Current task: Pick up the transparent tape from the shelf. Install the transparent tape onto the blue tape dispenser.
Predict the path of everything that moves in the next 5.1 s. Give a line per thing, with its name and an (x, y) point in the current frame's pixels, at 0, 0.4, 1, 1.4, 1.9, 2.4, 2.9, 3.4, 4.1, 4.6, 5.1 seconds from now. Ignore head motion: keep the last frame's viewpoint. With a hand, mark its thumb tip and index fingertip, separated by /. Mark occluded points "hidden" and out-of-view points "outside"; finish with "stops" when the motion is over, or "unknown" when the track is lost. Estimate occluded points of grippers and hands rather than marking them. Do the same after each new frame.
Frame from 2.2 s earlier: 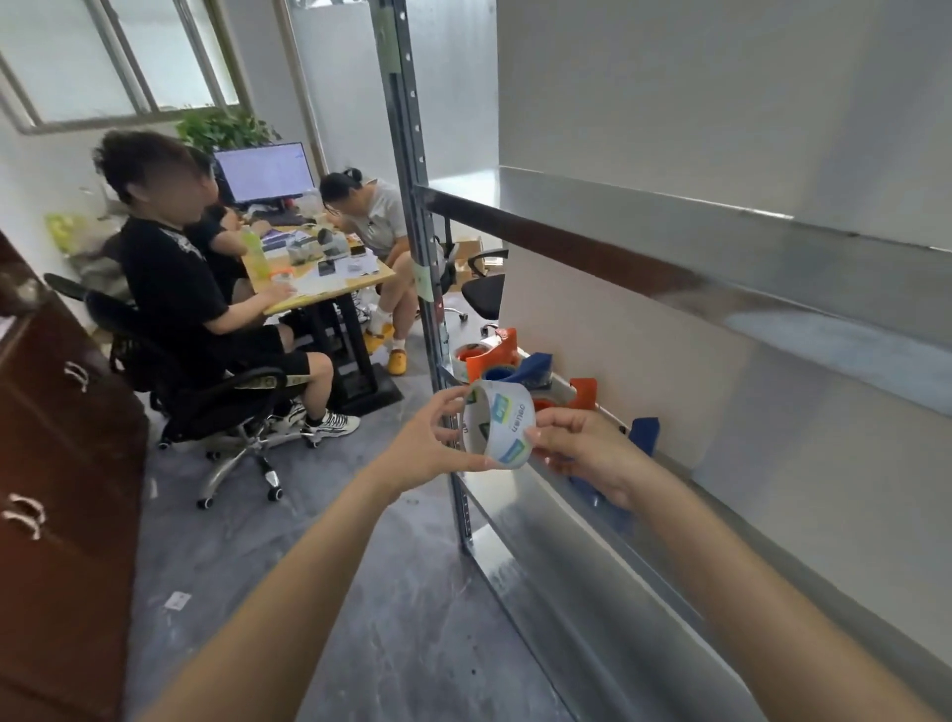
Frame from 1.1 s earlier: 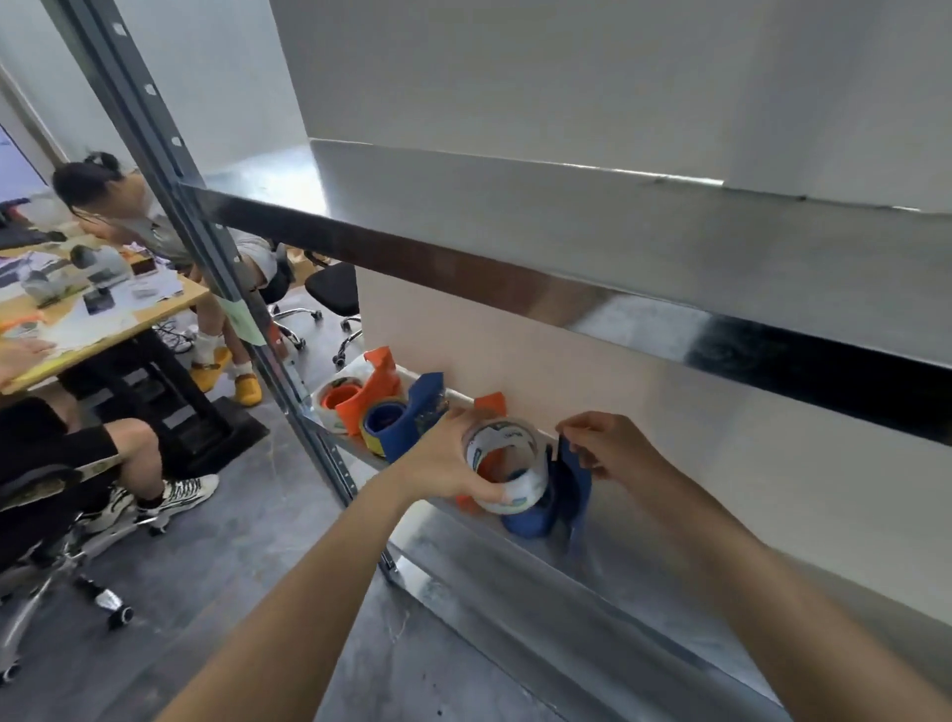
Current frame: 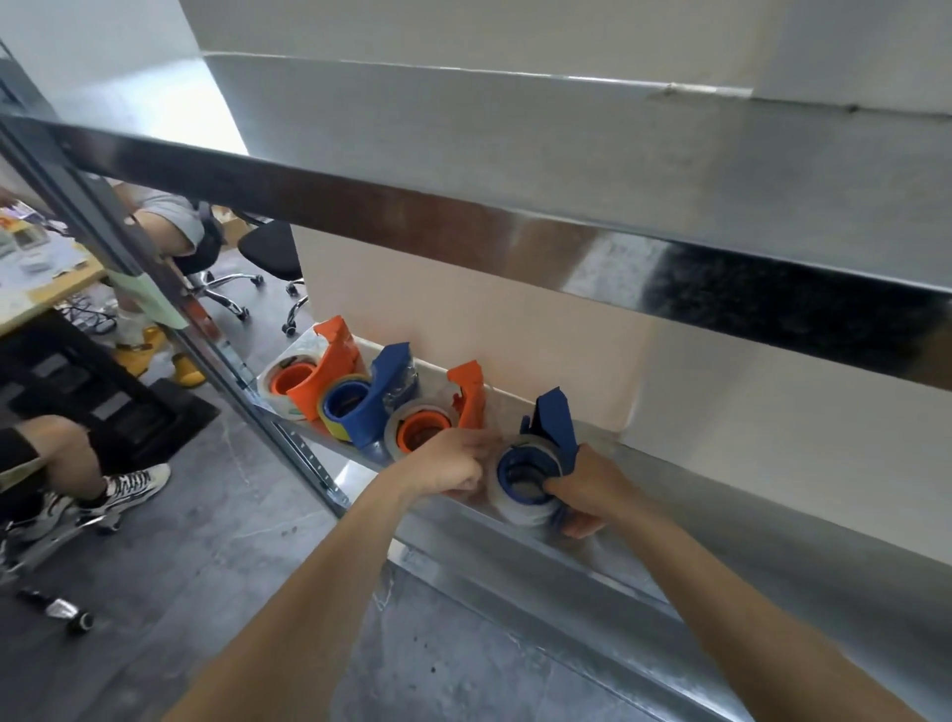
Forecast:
transparent tape roll: (524, 482) (531, 459) (443, 457) (301, 477) (143, 490) (119, 491) (163, 480) (210, 484) (207, 474) (196, 467) (216, 468)
blue tape dispenser: (547, 454) (548, 423) (425, 382) (279, 393) (92, 404) (92, 386) (151, 376) (198, 386) (196, 380) (182, 370) (203, 374)
left hand: (476, 480)/(505, 446) (471, 467)/(487, 433) (411, 444)/(429, 423) (276, 469)/(289, 443) (75, 475)/(114, 441) (88, 452)/(93, 423) (156, 445)/(162, 415) (194, 443)/(197, 412) (192, 446)/(208, 423) (150, 426)/(185, 409) (183, 424)/(202, 406)
right hand: (545, 481)/(560, 464) (546, 454)/(548, 444) (426, 475)/(411, 424) (291, 502)/(277, 472) (99, 377)/(137, 449) (56, 512)/(179, 476) (89, 528)/(195, 497) (201, 492)/(221, 485) (191, 496)/(230, 489) (190, 487)/(227, 498) (233, 526)/(259, 513)

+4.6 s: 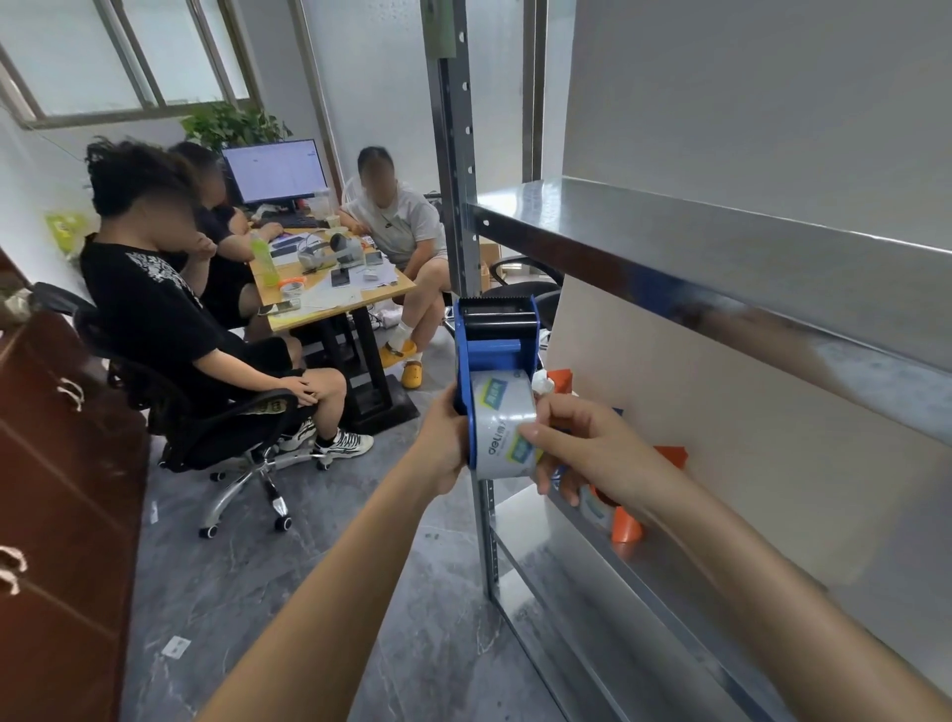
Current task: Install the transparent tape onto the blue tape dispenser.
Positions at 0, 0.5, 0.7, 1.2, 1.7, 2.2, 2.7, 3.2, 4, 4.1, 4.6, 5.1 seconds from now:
transparent tape roll: (503, 424) (513, 430) (527, 442) (514, 423) (507, 418) (505, 418) (532, 421) (554, 429) (559, 428) (564, 427) (564, 436) (567, 437)
blue tape dispenser: (495, 366) (507, 373) (521, 382) (506, 363) (498, 359) (497, 358) (523, 362) (551, 369) (556, 366) (559, 363) (566, 373) (566, 373)
left hand: (479, 391)/(490, 390) (499, 397)/(498, 392) (508, 415)/(511, 395) (503, 391)/(512, 391) (485, 383)/(497, 381) (488, 382)/(510, 392) (519, 390)/(531, 380) (545, 399)/(558, 392) (561, 398)/(564, 387) (568, 396)/(559, 384) (557, 383)/(566, 391) (536, 388)/(561, 393)
right hand: (520, 429)/(531, 447) (532, 464)/(542, 466) (536, 398)/(554, 431) (523, 430)/(546, 438) (522, 438)/(535, 439) (522, 441)/(535, 444) (537, 410)/(559, 360) (560, 415)/(553, 368) (568, 432)/(573, 384) (586, 397)/(594, 396) (575, 462)/(588, 463) (586, 452)/(601, 462)

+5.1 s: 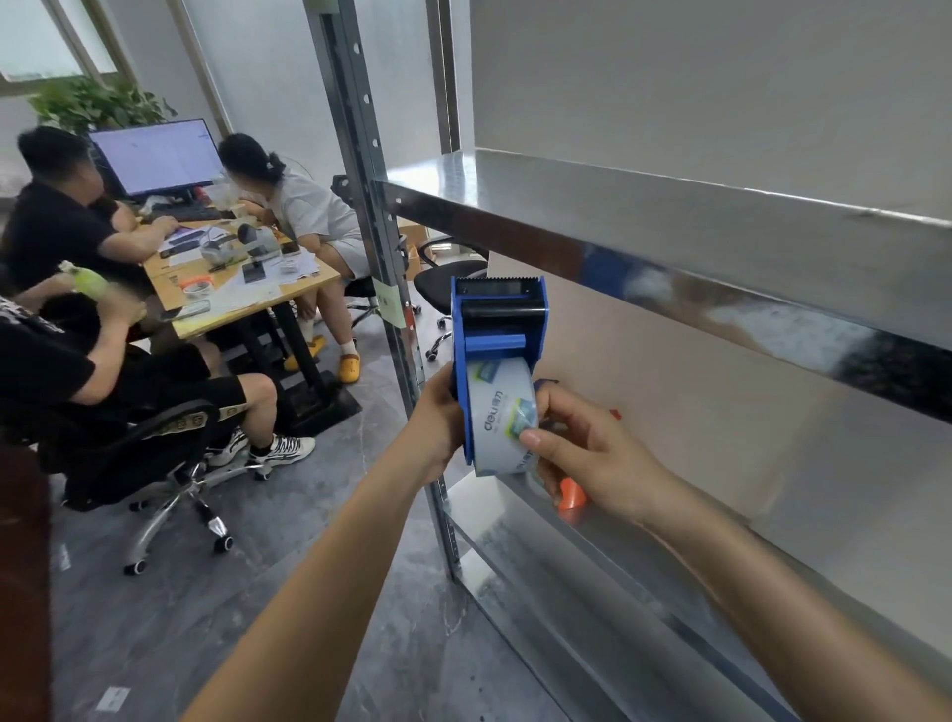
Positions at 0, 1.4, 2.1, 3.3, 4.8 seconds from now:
transparent tape roll: (501, 417) (506, 404) (510, 392) (508, 380) (495, 401)
blue tape dispenser: (495, 351) (496, 344) (499, 335) (491, 320) (487, 337)
left hand: (467, 370)/(493, 372) (479, 360)/(487, 355) (497, 361)/(490, 340) (490, 347)/(495, 330) (482, 365)/(481, 343)
right hand: (520, 431)/(536, 439) (506, 439)/(519, 425) (512, 426)/(517, 406) (523, 404)/(521, 357) (500, 414)/(508, 393)

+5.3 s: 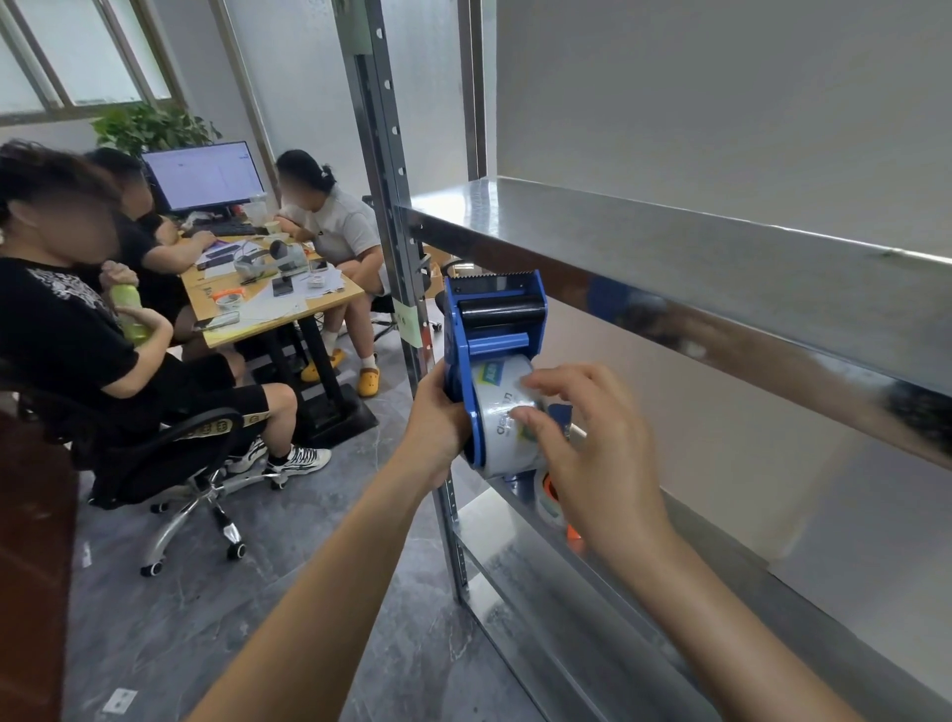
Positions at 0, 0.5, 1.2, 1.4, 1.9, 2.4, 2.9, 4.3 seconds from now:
transparent tape roll: (506, 414) (513, 407) (528, 411) (534, 414) (545, 432) (546, 434) (547, 433) (552, 453)
blue tape dispenser: (492, 350) (495, 345) (492, 336) (495, 344) (509, 362) (516, 362) (518, 355) (525, 380)
left hand: (482, 372)/(493, 358) (485, 368)/(491, 357) (507, 366)/(524, 368) (511, 372)/(523, 361) (526, 358)/(539, 370) (518, 369)/(539, 399) (515, 386)/(545, 433) (507, 386)/(547, 416)
right hand: (519, 406)/(525, 384) (534, 402)/(531, 404) (527, 329)/(528, 333) (527, 337)/(539, 331) (549, 339)/(582, 337) (560, 326)/(580, 331) (559, 310)/(587, 307) (561, 233)/(583, 199)

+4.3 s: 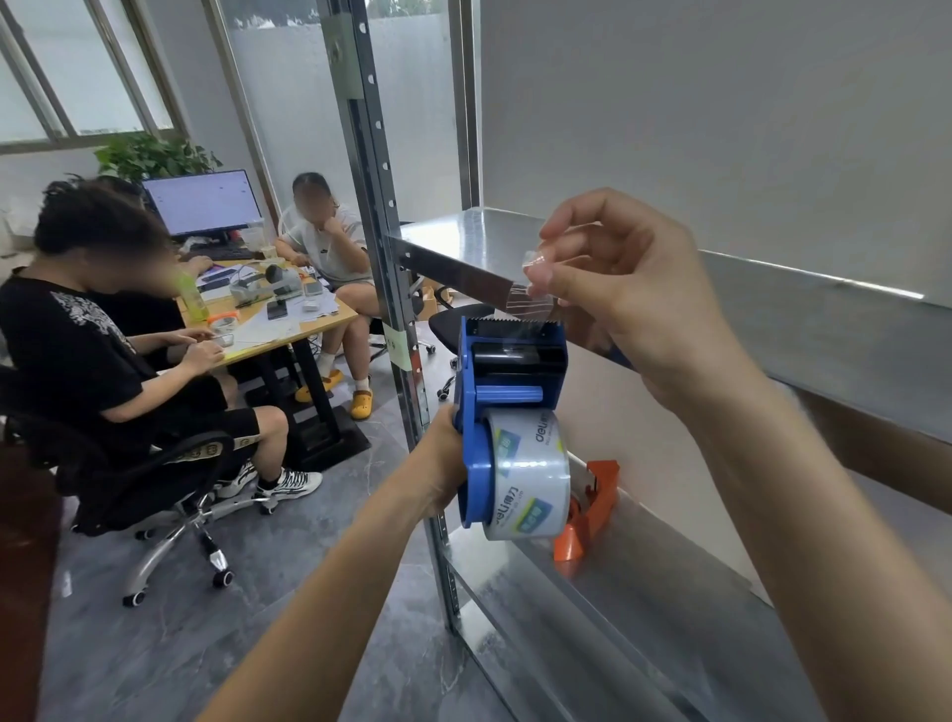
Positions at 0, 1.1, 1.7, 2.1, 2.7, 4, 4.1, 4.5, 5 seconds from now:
transparent tape roll: (527, 473) (498, 419) (478, 427) (485, 410) (487, 408) (488, 390) stops
blue tape dispenser: (504, 403) (467, 352) (459, 362) (459, 346) (464, 339) (462, 320) stops
left hand: (489, 409)/(525, 437) (463, 364)/(479, 390) (454, 365)/(474, 398) (459, 354)/(478, 374) (453, 354)/(474, 368) (454, 347)/(477, 353) (455, 348)/(476, 356) (447, 343)/(479, 352) (447, 346)/(470, 353)
right hand: (528, 269)/(546, 240) (517, 344)/(516, 354) (462, 443)/(443, 374) (480, 419)/(504, 354) (491, 380)/(505, 346) (499, 424)/(483, 415) (504, 427)/(490, 421) (502, 412)/(489, 370) (499, 398)/(495, 392)

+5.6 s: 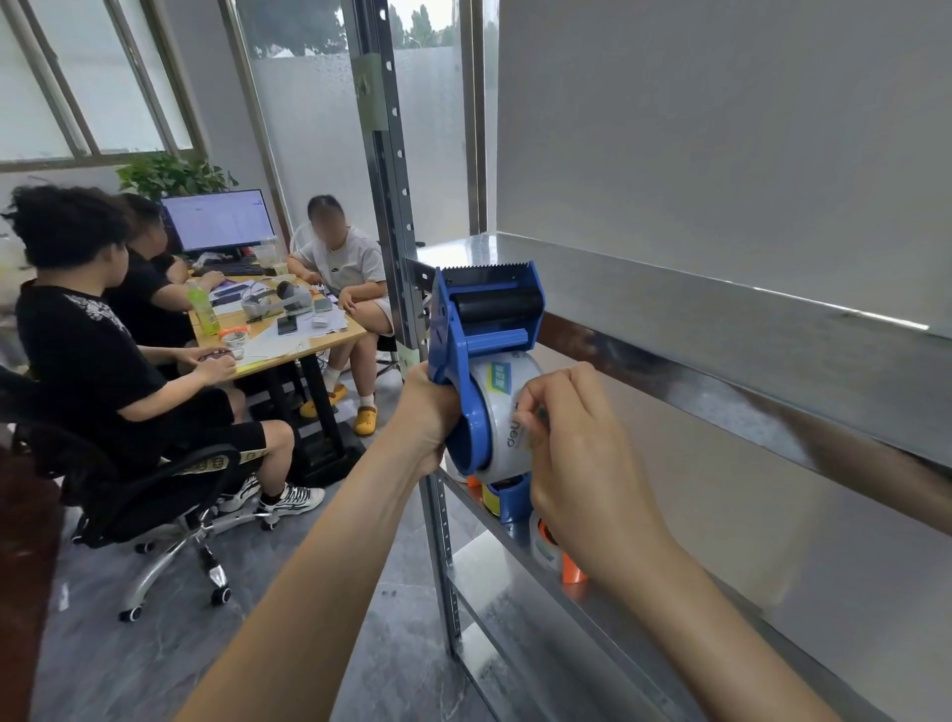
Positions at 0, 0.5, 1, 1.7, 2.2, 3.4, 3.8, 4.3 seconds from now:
left hand: (465, 368)/(486, 370) (467, 367)/(486, 371) (466, 363)/(485, 364) (468, 368)/(486, 367) (473, 362)/(492, 363) (475, 337)/(493, 354) (461, 350)/(487, 363) (489, 347)/(508, 364)
right hand: (532, 434)/(524, 422) (525, 413)/(520, 386) (525, 406)/(523, 411) (535, 417)/(525, 411) (530, 398)/(530, 394) (510, 415)/(513, 369) (505, 427)/(485, 363) (522, 416)/(517, 389)

